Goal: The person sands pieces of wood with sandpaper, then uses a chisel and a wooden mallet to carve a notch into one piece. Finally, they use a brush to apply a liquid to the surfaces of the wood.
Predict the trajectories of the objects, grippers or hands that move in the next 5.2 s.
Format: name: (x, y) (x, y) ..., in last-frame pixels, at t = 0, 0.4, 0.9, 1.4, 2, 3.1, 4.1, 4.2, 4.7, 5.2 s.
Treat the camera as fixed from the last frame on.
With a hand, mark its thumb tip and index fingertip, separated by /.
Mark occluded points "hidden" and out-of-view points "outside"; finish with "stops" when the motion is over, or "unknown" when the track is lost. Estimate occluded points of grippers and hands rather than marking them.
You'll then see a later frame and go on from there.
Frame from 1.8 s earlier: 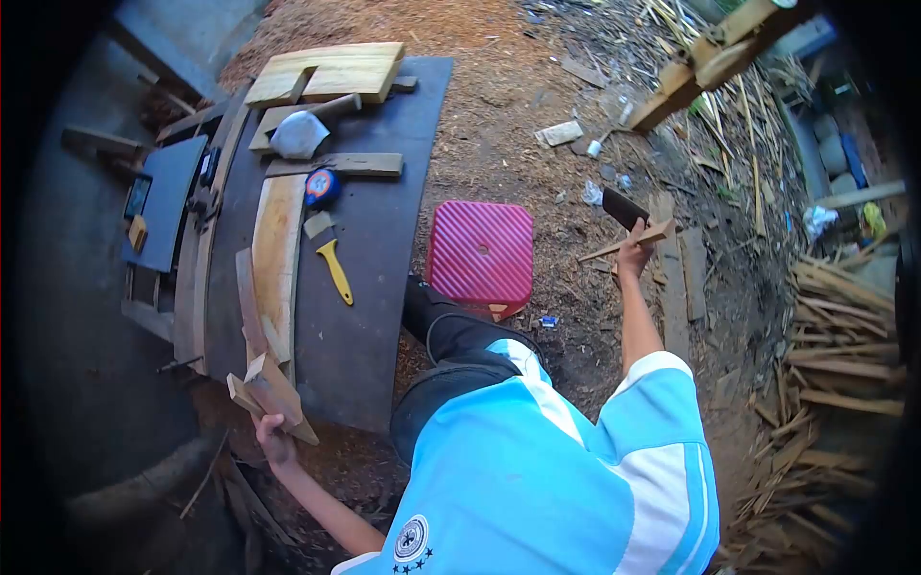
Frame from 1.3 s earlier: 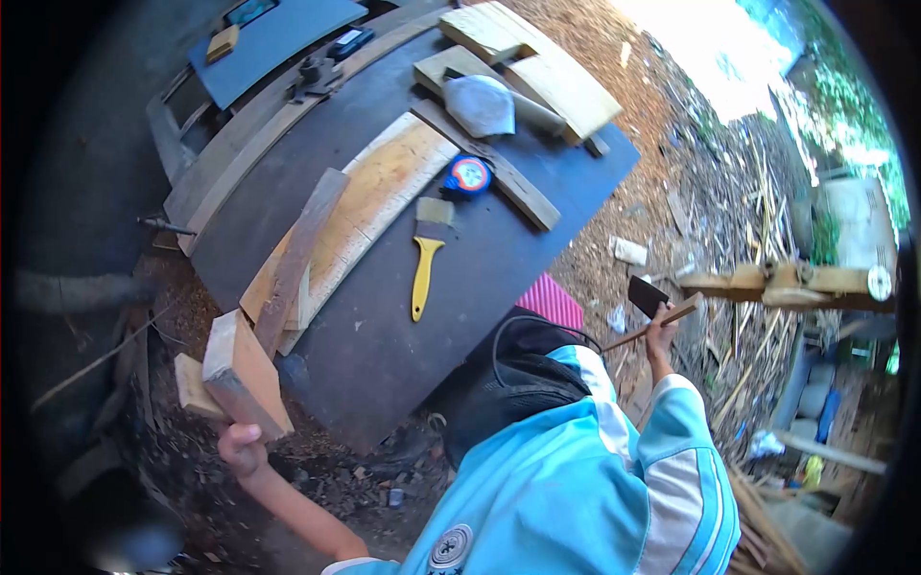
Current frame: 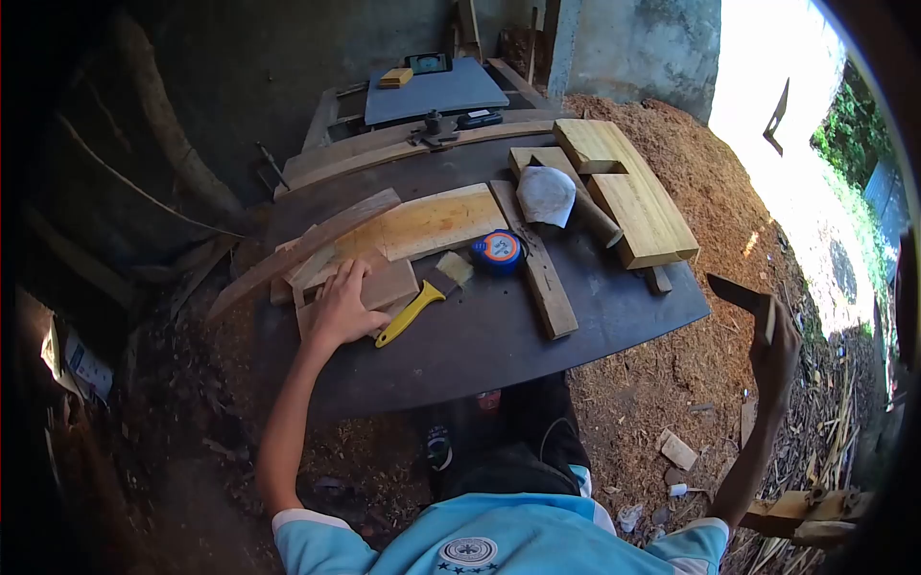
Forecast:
long thin wooden strip: (770, 323) (700, 221) (593, 192) (557, 214) (567, 212) (536, 187) (532, 200) (534, 207) (533, 218) (475, 225)
dark sandpaper sheet: (737, 295) (619, 260) (436, 289) (352, 290) (376, 239) (374, 243) (372, 244) stops
flat reddish wood piece: (371, 264) (377, 320) stops
left hand: (378, 318)/(365, 273) (497, 245)/(511, 238) (424, 268)/(421, 252) (337, 270)/(330, 253) (358, 235)/(344, 220) (355, 241)/(344, 230) (352, 243)/(341, 232) (351, 244)/(342, 232) (350, 246)/(340, 233) (347, 251)/(339, 238)
right hand: (760, 312)/(766, 293) (653, 274)/(653, 271) (600, 284)/(596, 281) (586, 293)/(580, 272) (586, 280)/(582, 263) (560, 253)/(549, 231) (588, 306)/(568, 286) (589, 319)/(571, 299) (620, 360)/(606, 343) (531, 332)/(509, 314)

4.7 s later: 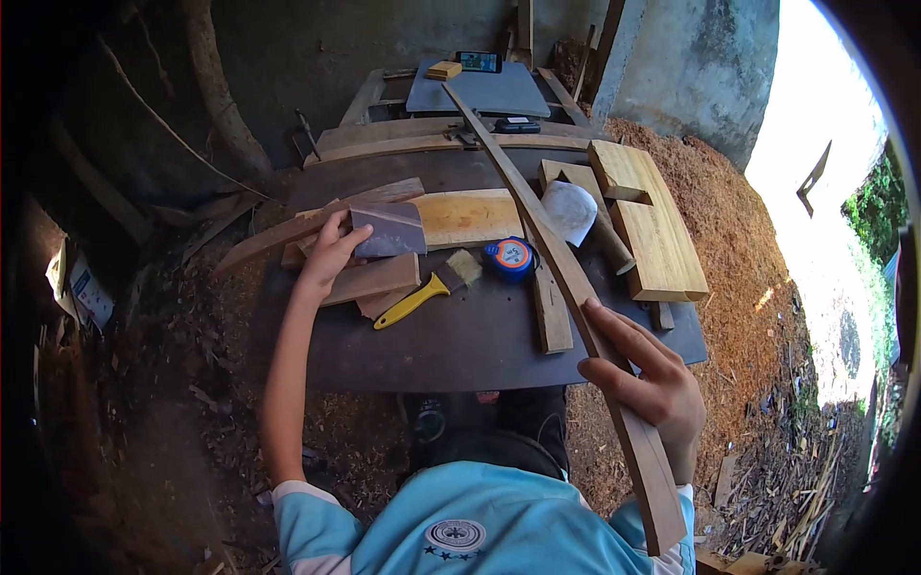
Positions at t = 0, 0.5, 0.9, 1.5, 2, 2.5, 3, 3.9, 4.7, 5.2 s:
long thin wooden strip: (543, 230) (488, 227) (482, 224) (619, 237) (567, 258) (482, 232) (759, 360) (721, 384) (671, 378) (672, 366)
dark sandpaper sheet: (387, 229) (388, 229) (383, 220) (358, 186) (412, 152) stops
left hand: (367, 226)/(361, 212) (363, 230)/(358, 216) (356, 217)/(354, 208) (344, 178)/(329, 171) (552, 239)/(548, 254) (450, 311)/(436, 322) (554, 430)/(586, 393) (504, 381)/(515, 369) (398, 302)/(379, 236) (394, 284)/(376, 240)
right hand: (601, 384)/(590, 364) (522, 340)/(504, 319) (512, 332)/(495, 310) (638, 366)/(638, 346) (540, 350)/(535, 326) (507, 351)/(508, 299) (848, 298)/(833, 284) (714, 371)/(717, 363) (666, 368)/(695, 358) (693, 380)/(732, 373)

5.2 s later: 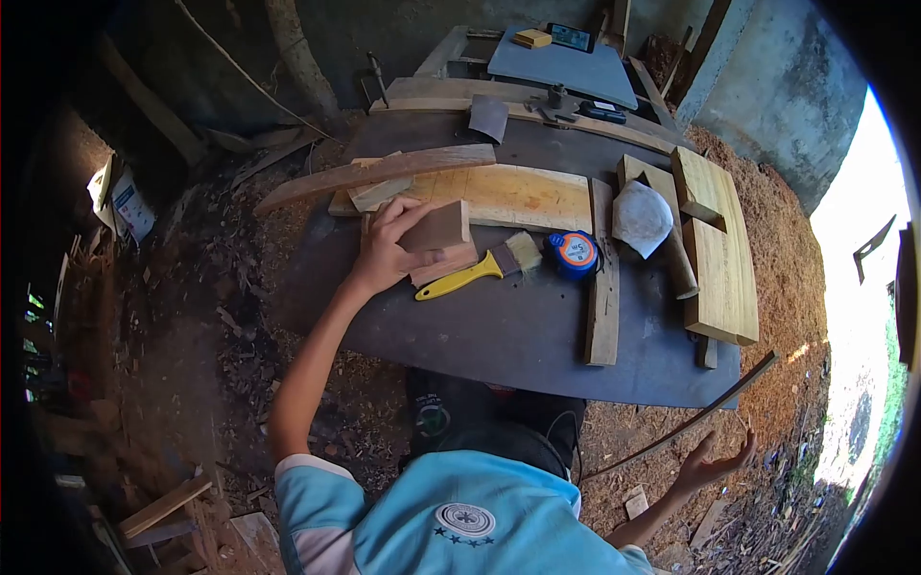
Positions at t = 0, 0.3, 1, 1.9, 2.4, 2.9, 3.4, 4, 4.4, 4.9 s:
small rectangular wood block: (429, 230) (413, 181) (481, 181) (488, 177) (492, 181) (484, 184) (495, 182) (493, 186) (513, 187) (489, 188)
white and blue sandpaper: (642, 218) (642, 218) (633, 193) (520, 182) (571, 208) (597, 188) (506, 175) (510, 181) (525, 179) (508, 186)
left hand: (446, 258)/(435, 207) (414, 170)/(426, 125) (433, 138)/(473, 150) (475, 159)/(493, 125) (453, 147)/(482, 131) (437, 149)/(467, 137) (466, 161)/(467, 143) (470, 169)/(468, 150) (508, 184)/(502, 164) (459, 159)/(459, 147)
right hand: (719, 432)/(756, 437) (631, 357)/(637, 342) (636, 221)/(657, 213) (511, 225)/(504, 157) (561, 240)/(558, 226) (603, 227)/(608, 180) (518, 226)/(500, 159) (521, 220)/(496, 163) (537, 231)/(514, 180) (522, 221)/(502, 165)

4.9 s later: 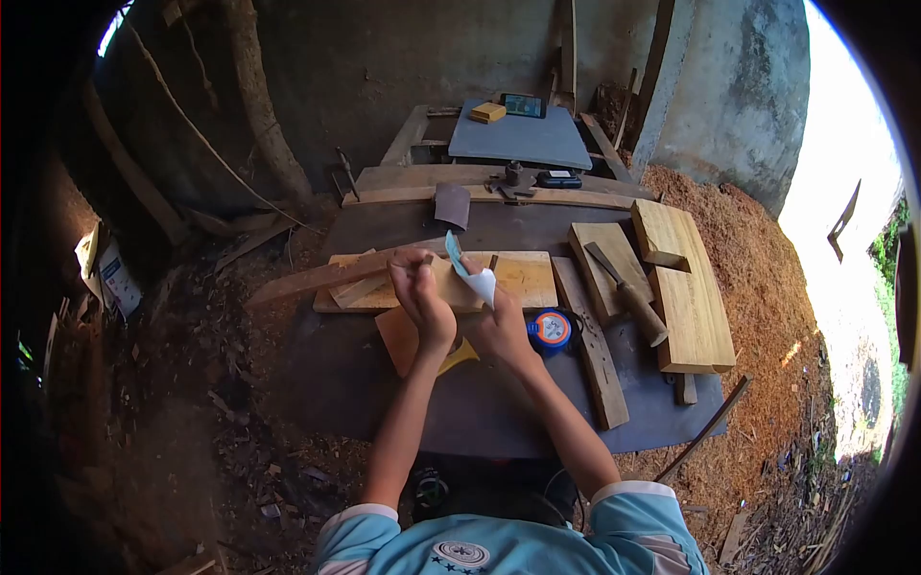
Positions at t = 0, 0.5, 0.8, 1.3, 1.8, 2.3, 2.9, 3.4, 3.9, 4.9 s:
small rectangular wood block: (455, 285) (425, 303) (442, 296) (446, 294) (453, 272) (469, 253) (467, 259) (468, 251) (479, 212) (472, 233)
white and blue sandpaper: (473, 277) (458, 291) (459, 293) (465, 300) (472, 271) (483, 261) (484, 268) (487, 268) (493, 184) (476, 206)
left hand: (426, 262)/(425, 250) (396, 268)/(406, 295) (411, 266)/(422, 289) (411, 245)/(419, 275) (425, 221)/(427, 250) (449, 204)/(448, 231) (444, 216)/(445, 237) (445, 196)/(449, 222) (467, 186)/(481, 190) (458, 214)/(459, 216)
right hand: (490, 307)/(465, 260) (472, 325)/(464, 285) (467, 336)/(449, 272) (487, 320)/(458, 287) (480, 295)/(463, 273) (480, 282)/(468, 261) (481, 298)/(466, 277) (480, 296)/(472, 269) (487, 204)/(487, 165) (490, 215)/(472, 192)

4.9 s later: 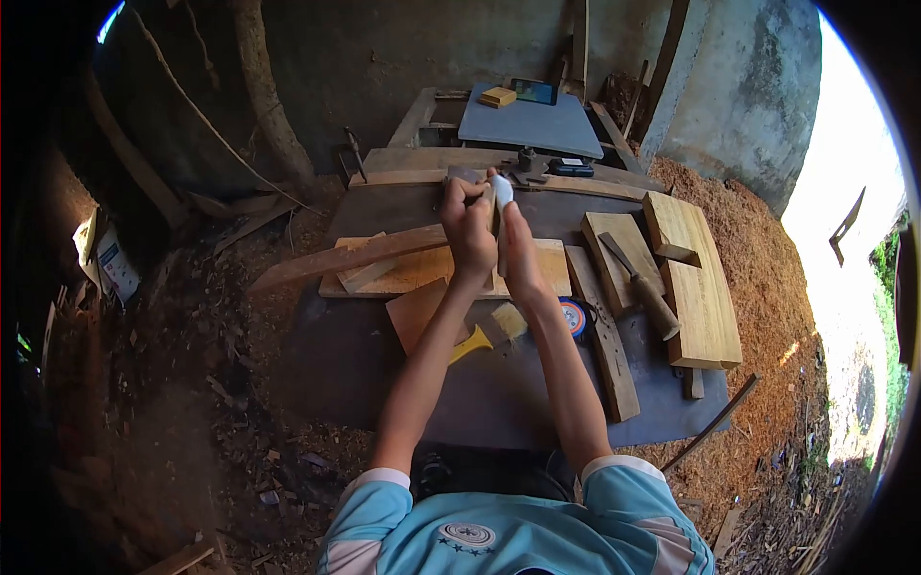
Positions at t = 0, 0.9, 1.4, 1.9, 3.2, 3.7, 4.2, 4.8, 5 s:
dark sandpaper sheet: (460, 175) (460, 175) (460, 175) (460, 175) (460, 175) (460, 175) (466, 167) (538, 188) (537, 223)
small rectangular wood block: (494, 218) (479, 228) (505, 230) (515, 229) (441, 252) (446, 243) (454, 244) (489, 256) (494, 264)
white and blue sandpaper: (501, 191) (496, 225) (511, 202) (512, 160) (588, 231) (572, 259) stops
left hand: (480, 199)/(481, 201) (452, 190)/(462, 186) (503, 192)/(503, 210) (510, 206)/(510, 220) (403, 176)/(415, 194) (421, 179)/(429, 191) (450, 181)/(452, 175) (525, 203)/(503, 167) (525, 213)/(511, 165)
right hand: (514, 201)/(493, 176) (504, 228)/(491, 218) (524, 215)/(522, 178) (526, 176)/(517, 152) (591, 230)/(589, 238) (460, 199)/(471, 170) (481, 176)/(490, 166) (529, 212)/(539, 200) (521, 242)/(549, 196)

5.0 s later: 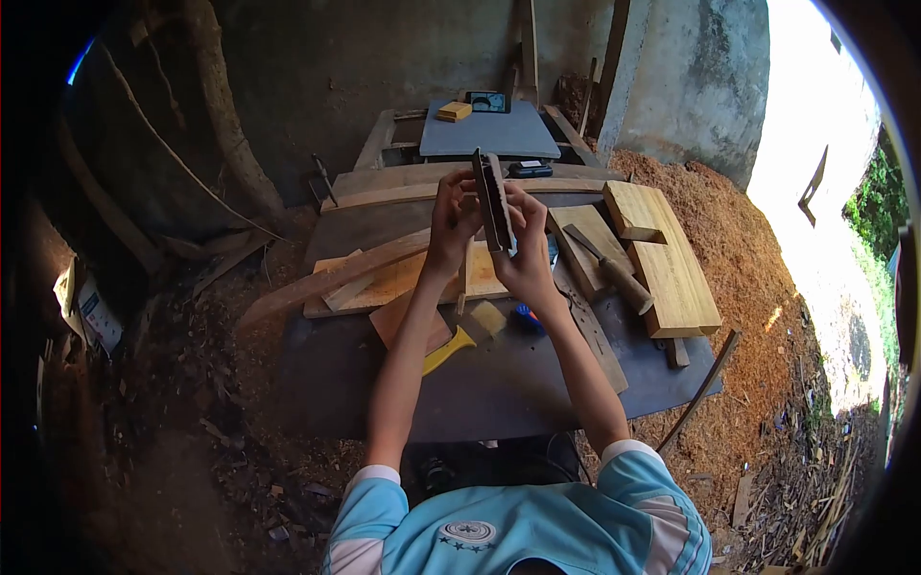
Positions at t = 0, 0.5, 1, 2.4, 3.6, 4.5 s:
dark sandpaper sheet: (494, 201) (503, 217) (510, 212) (485, 312) (483, 249) (483, 260)
small rectangular wood block: (465, 259) (461, 255) (468, 267) (389, 276) (370, 298) (370, 298)
wooden-handled chisel: (612, 269) (612, 269) (612, 269) (612, 269) (605, 226) (528, 227)
left hand: (488, 210)/(471, 169) (487, 213)/(466, 173) (463, 199)/(475, 204) (414, 260)/(403, 229) (459, 240)/(455, 226) (449, 223)/(447, 232)
right hand: (488, 237)/(508, 191) (490, 226)/(520, 189) (506, 241)/(506, 204) (517, 326)/(494, 322) (627, 192)/(637, 179) (519, 190)/(540, 185)

